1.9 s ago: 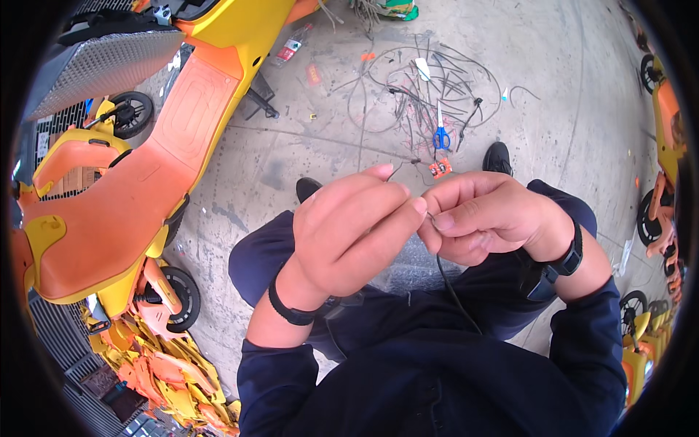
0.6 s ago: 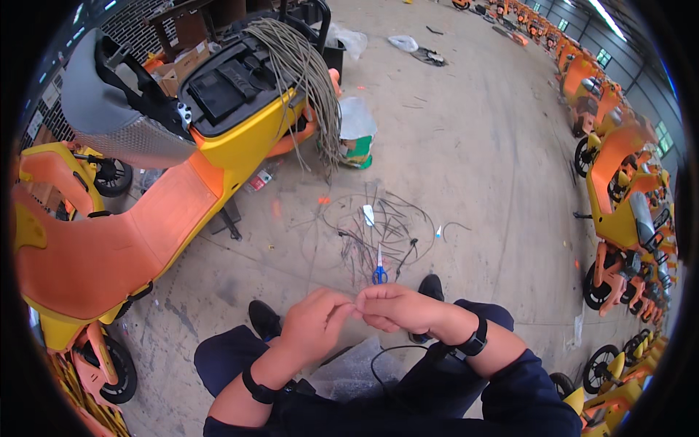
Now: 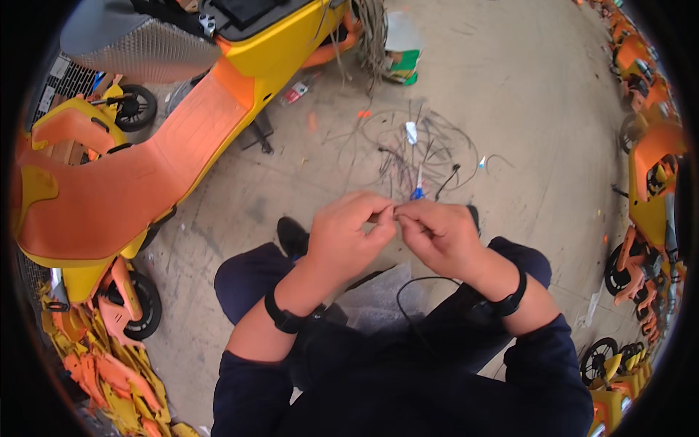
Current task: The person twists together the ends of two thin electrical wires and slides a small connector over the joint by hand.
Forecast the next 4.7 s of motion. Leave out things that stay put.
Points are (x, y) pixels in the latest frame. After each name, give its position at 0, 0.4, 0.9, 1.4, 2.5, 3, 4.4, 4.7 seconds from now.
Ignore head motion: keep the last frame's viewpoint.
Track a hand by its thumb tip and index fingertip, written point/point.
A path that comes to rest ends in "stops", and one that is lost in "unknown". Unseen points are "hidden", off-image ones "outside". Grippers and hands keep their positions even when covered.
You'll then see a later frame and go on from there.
left hand: (387, 213)/(390, 208) (390, 221)/(399, 213) (382, 219)/(394, 205) (381, 211)/(387, 193) (394, 227)/(396, 218) (393, 229)/(391, 225) (396, 227)/(399, 213) (394, 230)/(399, 216)
right hand: (404, 229)/(400, 218) (418, 219)/(410, 213) (415, 232)/(405, 250) (421, 231)/(411, 229) (414, 236)/(410, 225) (413, 246)/(407, 234) (418, 235)/(413, 234) (415, 235)/(413, 227)

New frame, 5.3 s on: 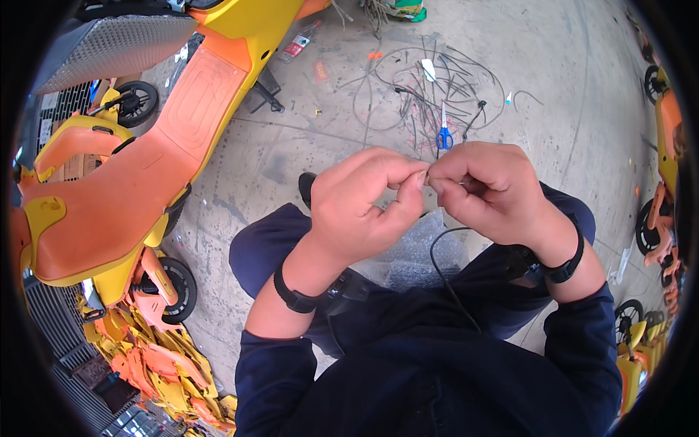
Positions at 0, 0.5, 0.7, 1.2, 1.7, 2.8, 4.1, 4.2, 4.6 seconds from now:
left hand: (417, 178)/(417, 165) (416, 172)/(415, 166) (418, 173)/(414, 167) (428, 186)/(415, 186) (417, 186)/(410, 211) (404, 180)/(416, 169) (407, 173)/(414, 164) stops
right hand: (446, 189)/(444, 184) (445, 187)/(441, 182) (443, 187)/(439, 185) (445, 184)/(442, 189) (443, 200)/(434, 210) (445, 172)/(441, 185) (451, 174)/(440, 192) (451, 183)/(441, 202) (445, 196)/(433, 214)

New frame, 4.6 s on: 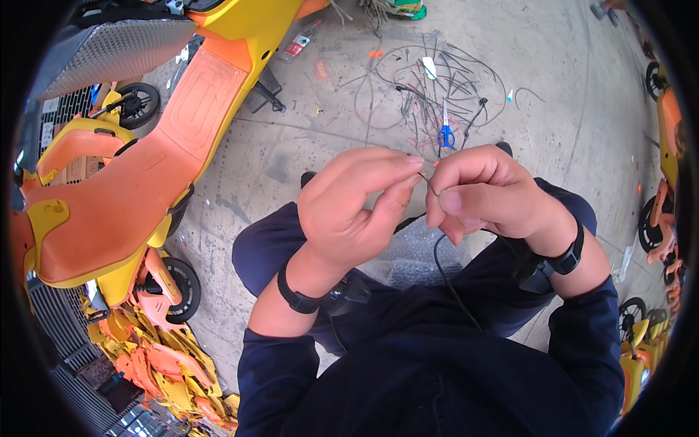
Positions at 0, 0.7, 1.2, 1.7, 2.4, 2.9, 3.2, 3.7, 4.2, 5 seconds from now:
left hand: (405, 175)/(412, 163) (416, 170)/(416, 151) (399, 167)/(409, 156) (397, 165)/(405, 158) (414, 179)/(413, 163) (406, 178)/(414, 169) (407, 175)/(410, 169) (405, 170)/(407, 168) (393, 153)/(401, 150) (409, 154)/(400, 139)
right hand: (443, 195)/(431, 213) (440, 170)/(434, 166) (433, 173)/(433, 168) (436, 176)/(437, 177) (445, 178)/(441, 178) (439, 185)/(438, 185) (440, 183)/(437, 184) (444, 180)/(431, 179) (448, 177)/(439, 180) (443, 172)/(430, 183)

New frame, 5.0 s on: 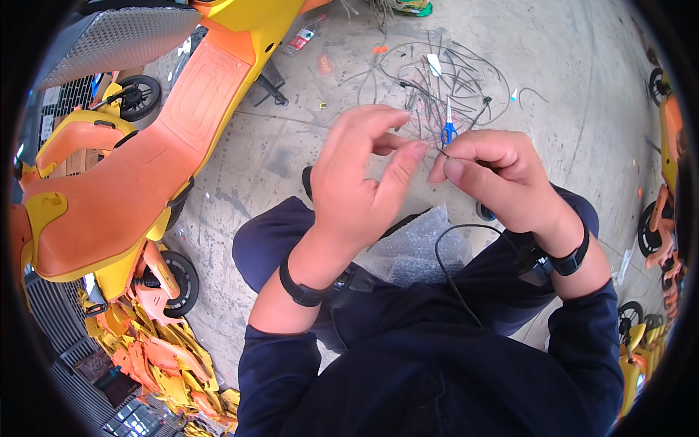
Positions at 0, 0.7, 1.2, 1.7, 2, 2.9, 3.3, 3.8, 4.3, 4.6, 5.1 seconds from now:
left hand: (417, 149)/(410, 133) (427, 176)/(416, 177) (426, 169)/(424, 188) (414, 166)/(432, 156) (439, 172)/(435, 130) (439, 176)/(425, 156) (426, 172)/(418, 171) (411, 165)/(416, 185) (405, 142)/(423, 130) (428, 160)/(429, 132) (420, 164)/(425, 147)
right hand: (452, 168)/(438, 179) (446, 189)/(441, 195) (452, 198)/(439, 208) (459, 185)/(447, 202) (471, 165)/(457, 188) (445, 166)/(434, 167) (439, 180)/(432, 184) (453, 183)/(435, 196) (474, 147)/(454, 172) (472, 143)/(451, 168) (450, 182)/(439, 186)

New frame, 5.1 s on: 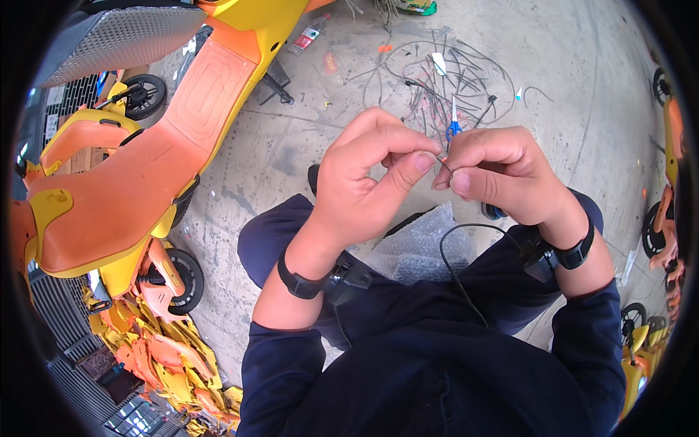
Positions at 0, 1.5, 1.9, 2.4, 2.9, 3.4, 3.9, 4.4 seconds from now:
left hand: (425, 161)/(430, 144) (408, 153)/(425, 183) (420, 152)/(438, 152) (425, 162)/(422, 158) (425, 151)/(414, 141) (429, 178)/(414, 179) (425, 180)/(422, 202) (409, 167)/(431, 165)
right hand: (454, 179)/(443, 182) (446, 183)/(429, 195) (467, 167)/(452, 183) (466, 162)/(450, 164) (457, 163)/(447, 165) (444, 185)/(439, 188) (457, 203)/(440, 209) (476, 181)/(459, 190)

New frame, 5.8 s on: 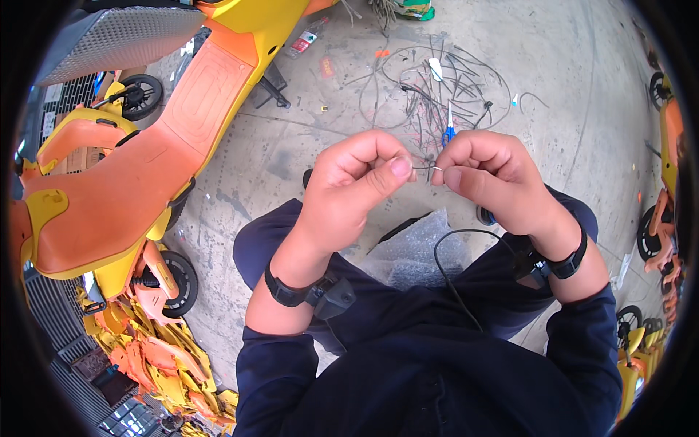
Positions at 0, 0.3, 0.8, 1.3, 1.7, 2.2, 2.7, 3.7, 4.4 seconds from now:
left hand: (408, 163)/(409, 168) (420, 156)/(415, 151) (425, 169)/(424, 152) (419, 176)/(419, 164) (416, 176)/(416, 168) (419, 176)/(414, 178) (432, 183)/(420, 183) (403, 157)/(424, 181) (238, 430)/outside
right hand: (448, 176)/(437, 178) (458, 166)/(442, 171) (444, 172)/(434, 168) (443, 176)/(434, 171) (441, 183)/(430, 184) (447, 195)/(433, 192) (444, 189)/(434, 190) (456, 176)/(435, 184) (460, 122)/(445, 136)

